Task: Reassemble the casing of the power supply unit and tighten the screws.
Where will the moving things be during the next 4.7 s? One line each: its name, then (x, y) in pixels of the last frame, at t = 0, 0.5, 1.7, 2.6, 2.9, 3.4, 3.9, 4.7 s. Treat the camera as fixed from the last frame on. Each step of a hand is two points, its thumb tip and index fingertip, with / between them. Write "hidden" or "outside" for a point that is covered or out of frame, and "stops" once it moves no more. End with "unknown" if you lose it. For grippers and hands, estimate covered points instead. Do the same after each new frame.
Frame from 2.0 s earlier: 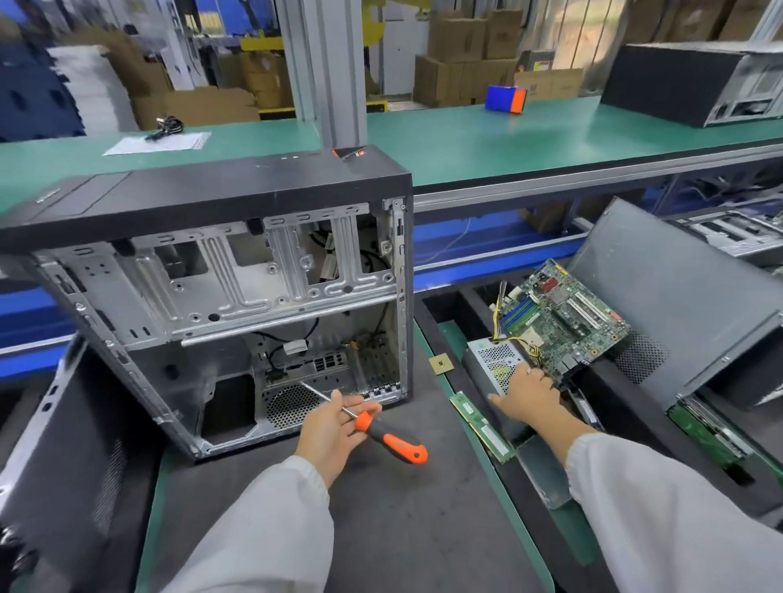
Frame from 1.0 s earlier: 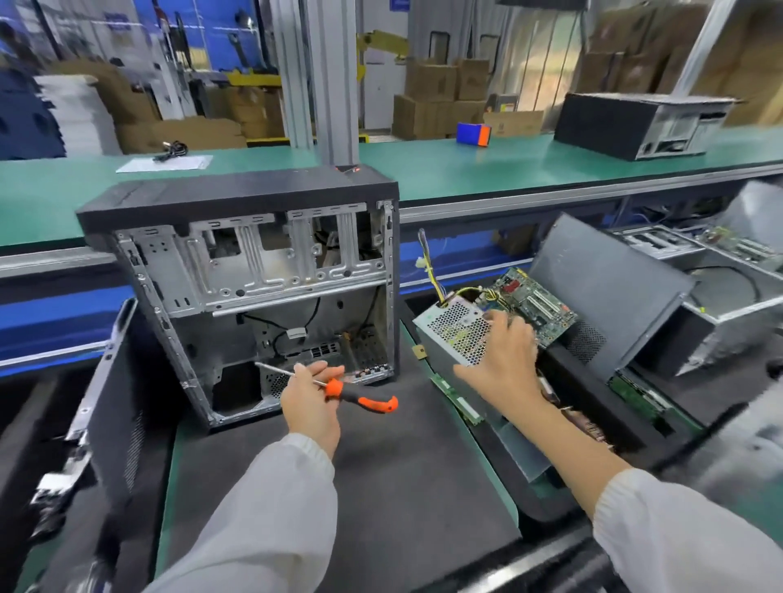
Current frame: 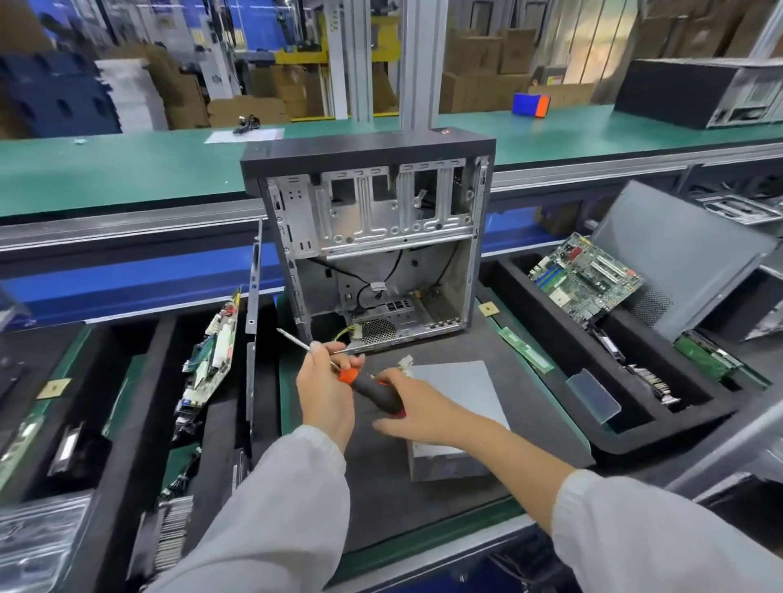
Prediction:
orange and black screwdriver: (349, 375) (424, 346) (434, 350) (417, 287) (410, 290) (387, 311) (386, 309) (375, 311)
gray metal power supply unit: (455, 416) (455, 416) (415, 413) (430, 395) stops
left hand: (320, 344)/(344, 349) (417, 403)/(392, 405) (377, 379)/(377, 354) (385, 331)/(392, 325) (391, 360)/(391, 334) (358, 372)/(378, 361) (375, 375)/(379, 359) (364, 370)/(379, 362)
right hand: (378, 421)/(376, 387) (435, 367)/(426, 360) (428, 366)/(445, 368) (412, 263)/(427, 250) (400, 261)/(418, 253) (374, 287)/(388, 271) (374, 285)/(388, 270) (353, 294)/(383, 279)

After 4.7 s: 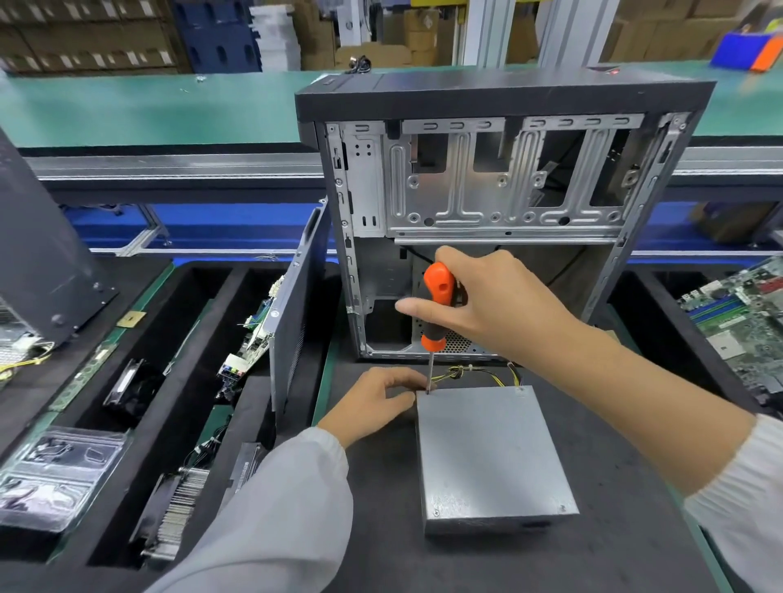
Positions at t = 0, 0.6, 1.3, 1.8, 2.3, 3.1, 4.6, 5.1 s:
left hand: (414, 394)/(436, 387) (431, 356)/(446, 346) (436, 354)/(451, 350) (434, 351)/(452, 352) (437, 349)/(453, 353) (448, 349)/(462, 350) (455, 353)/(465, 347) (454, 349)/(464, 342)
right hand: (405, 310)/(457, 293) (435, 333)/(404, 306) (401, 307)/(471, 307) (394, 298)/(463, 291) (393, 284)/(456, 278) (392, 302)/(461, 291) (433, 334)/(418, 283) (398, 320)/(457, 287)

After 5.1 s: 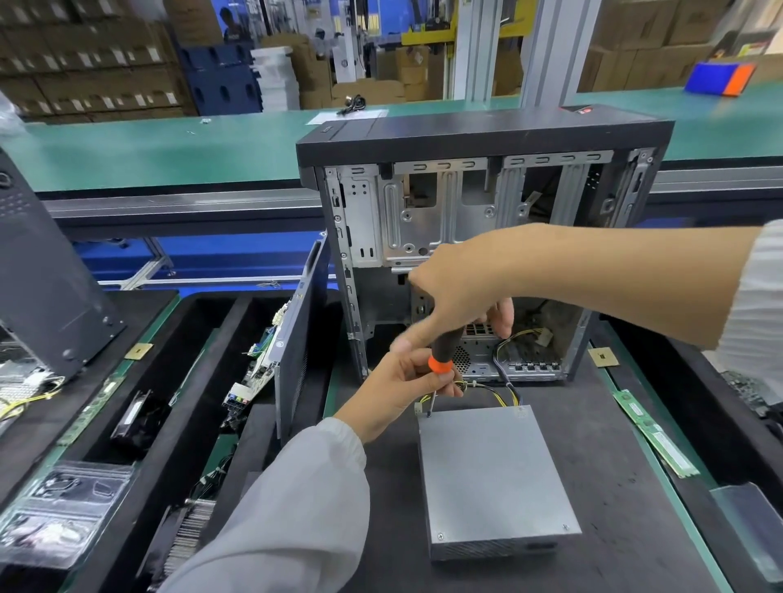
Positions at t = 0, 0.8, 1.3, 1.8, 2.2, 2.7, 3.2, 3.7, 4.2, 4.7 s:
orange and black screwdriver: (440, 361) (439, 360) (440, 358) (472, 347) (546, 353) (556, 357) (557, 356) (553, 359) stops
left hand: (452, 372)/(461, 365) (449, 373)/(457, 365) (435, 415)/(441, 408) (429, 397)/(426, 402) (480, 377)/(493, 375) (504, 394)/(514, 392) (508, 402)/(526, 397) (508, 402)/(528, 393) (546, 374)/(549, 368) (545, 374)/(551, 358)
right hand: (396, 346)/(451, 312) (405, 346)/(440, 315) (424, 328)/(452, 323) (464, 312)/(491, 317) (539, 319)/(565, 324) (553, 321)/(576, 330) (552, 321)/(573, 327) (571, 343)/(549, 338) (520, 320)/(592, 327) (525, 340)/(557, 312)

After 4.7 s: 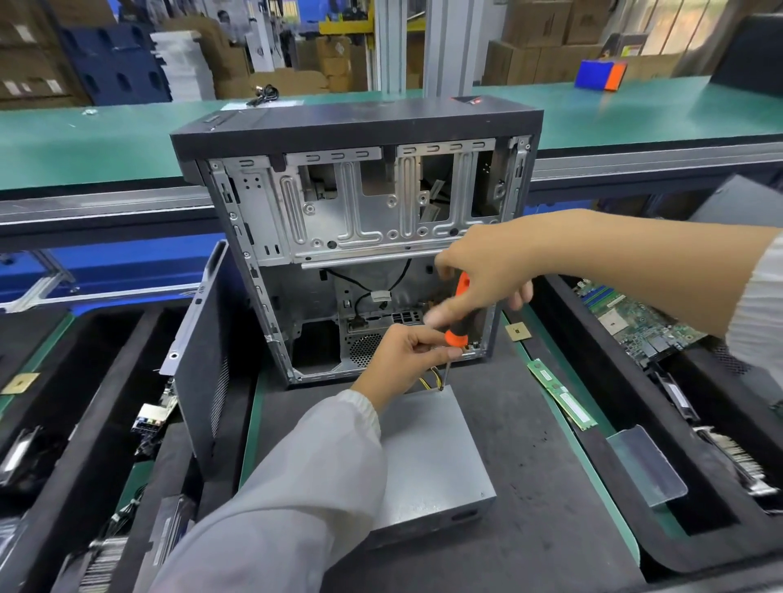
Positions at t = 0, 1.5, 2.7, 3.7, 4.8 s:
left hand: (457, 353)/(462, 338) (464, 344)/(463, 350) stops
right hand: (428, 324)/(460, 294) (432, 294)/(476, 288) (431, 291)/(490, 289) (460, 319)/(432, 286) (454, 301)/(451, 290)

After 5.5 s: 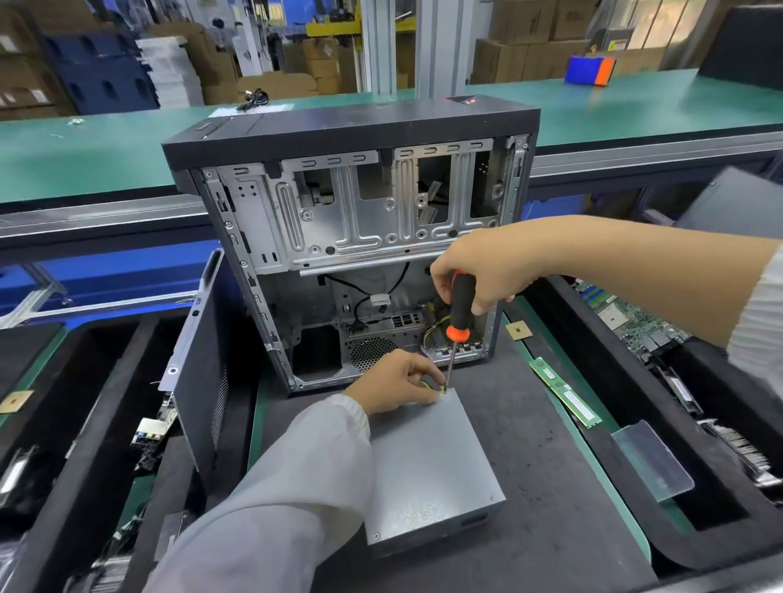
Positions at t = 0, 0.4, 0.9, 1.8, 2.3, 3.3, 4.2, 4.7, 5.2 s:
orange and black screwdriver: (458, 331) (463, 323) (412, 349) (377, 490) (380, 496) (367, 489) (368, 495) (375, 489) (372, 487)
left hand: (438, 393)/(440, 386) (447, 385)/(442, 386) (360, 397)/(367, 401) (368, 499)/(360, 494) (372, 508)/(360, 496) (381, 501)/(392, 499) (386, 496)/(397, 492) (392, 491)/(391, 502) (394, 491)/(395, 504)
right hand: (474, 305)/(449, 297) (476, 296)/(456, 285) (410, 333)/(414, 308) (355, 433)/(376, 404) (355, 440)/(380, 407) (301, 488)/(354, 432) (328, 537)/(318, 458) (303, 469)/(390, 416) (329, 434)/(380, 412)

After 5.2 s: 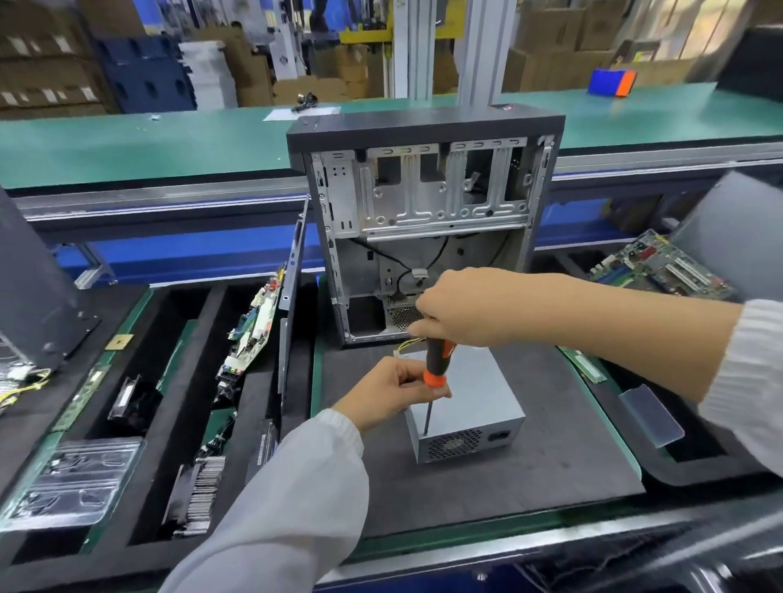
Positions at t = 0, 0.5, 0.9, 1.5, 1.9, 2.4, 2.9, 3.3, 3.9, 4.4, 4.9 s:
orange and black screwdriver: (434, 377) (433, 377) (431, 379) (426, 379) (433, 378) (431, 377) (432, 379) (432, 378) (439, 353) (490, 335) (543, 352)
left hand: (446, 386)/(447, 396) (444, 387)/(446, 395) (443, 393)/(446, 398) (450, 389)/(454, 391) (449, 392)/(448, 395) (444, 391)/(443, 396) (445, 390)/(433, 394) (445, 391)/(440, 389) (431, 417)/(424, 415) (431, 383)/(441, 399) (512, 399)/(518, 391)
right hand: (410, 332)/(443, 322) (433, 351)/(407, 333) (439, 354)/(408, 337) (391, 350)/(450, 330) (392, 346)/(448, 323) (416, 341)/(434, 327) (436, 370)/(399, 343) (434, 350)/(421, 341) (455, 323)/(429, 317) (500, 308)/(486, 300) (550, 325)/(535, 315)

